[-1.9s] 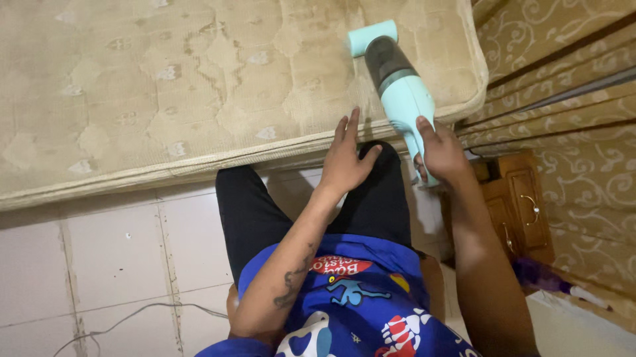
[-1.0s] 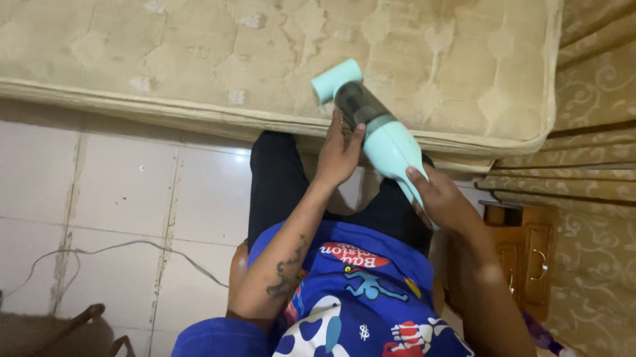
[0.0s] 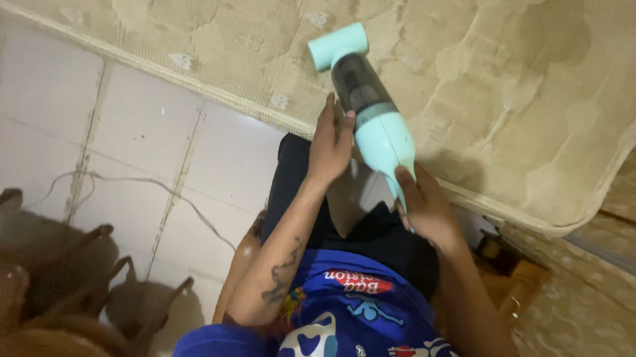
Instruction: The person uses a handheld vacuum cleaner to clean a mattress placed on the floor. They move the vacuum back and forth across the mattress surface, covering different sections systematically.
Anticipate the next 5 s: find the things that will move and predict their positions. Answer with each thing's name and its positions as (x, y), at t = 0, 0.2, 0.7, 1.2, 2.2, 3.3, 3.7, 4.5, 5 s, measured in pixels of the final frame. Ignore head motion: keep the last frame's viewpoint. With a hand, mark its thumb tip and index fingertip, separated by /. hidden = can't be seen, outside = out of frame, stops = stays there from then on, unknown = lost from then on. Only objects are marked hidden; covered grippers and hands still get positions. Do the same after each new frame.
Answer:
mint-green handheld vacuum cleaner: (374, 113) (367, 75) (351, 61) (265, 25) outside (274, 17) (246, 36) (192, 44) (186, 57)
left hand: (351, 113)/(330, 91) (362, 104)/(324, 75) (273, 75)/(211, 30) (257, 82)/(189, 49) (340, 39)/(264, 16) (276, 111)/(215, 108) (245, 132)/(187, 127) (196, 151)/(149, 148) (165, 162)/(125, 157)
right hand: (402, 168)/(392, 176) (399, 120)/(390, 137) (393, 93)/(396, 109) (311, 51)/(340, 64) (439, 4)/(455, 41) (328, 26)/(369, 51) (296, 56)/(331, 69) (242, 68)/(293, 85) (222, 87)/(275, 103)

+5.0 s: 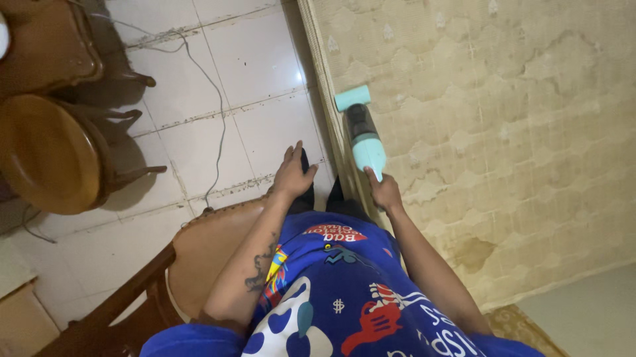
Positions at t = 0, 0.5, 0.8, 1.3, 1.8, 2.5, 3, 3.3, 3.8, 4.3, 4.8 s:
mint-green handheld vacuum cleaner: (364, 137) (367, 142) (362, 131) (372, 129) (387, 130) (384, 118) (379, 115) (374, 96) (362, 43) (374, 38) (364, 19)
left hand: (316, 167)/(296, 140) (306, 161)/(288, 133) (303, 160)/(286, 133) (318, 153)/(305, 125) (319, 150)/(307, 124) (315, 138)/(299, 115) (320, 131)/(305, 107) (334, 117)/(318, 89) (339, 98)/(317, 70) (348, 78)/(325, 51) (348, 63)/(325, 34)
right hand: (367, 168)/(372, 187) (371, 175)/(375, 196) (367, 160)/(369, 181) (380, 157)/(377, 177) (391, 156)/(383, 177) (391, 146)/(394, 170) (388, 147)/(391, 170) (384, 126)/(387, 147) (370, 85)/(380, 87) (382, 72)/(390, 78) (372, 57)/(384, 63)

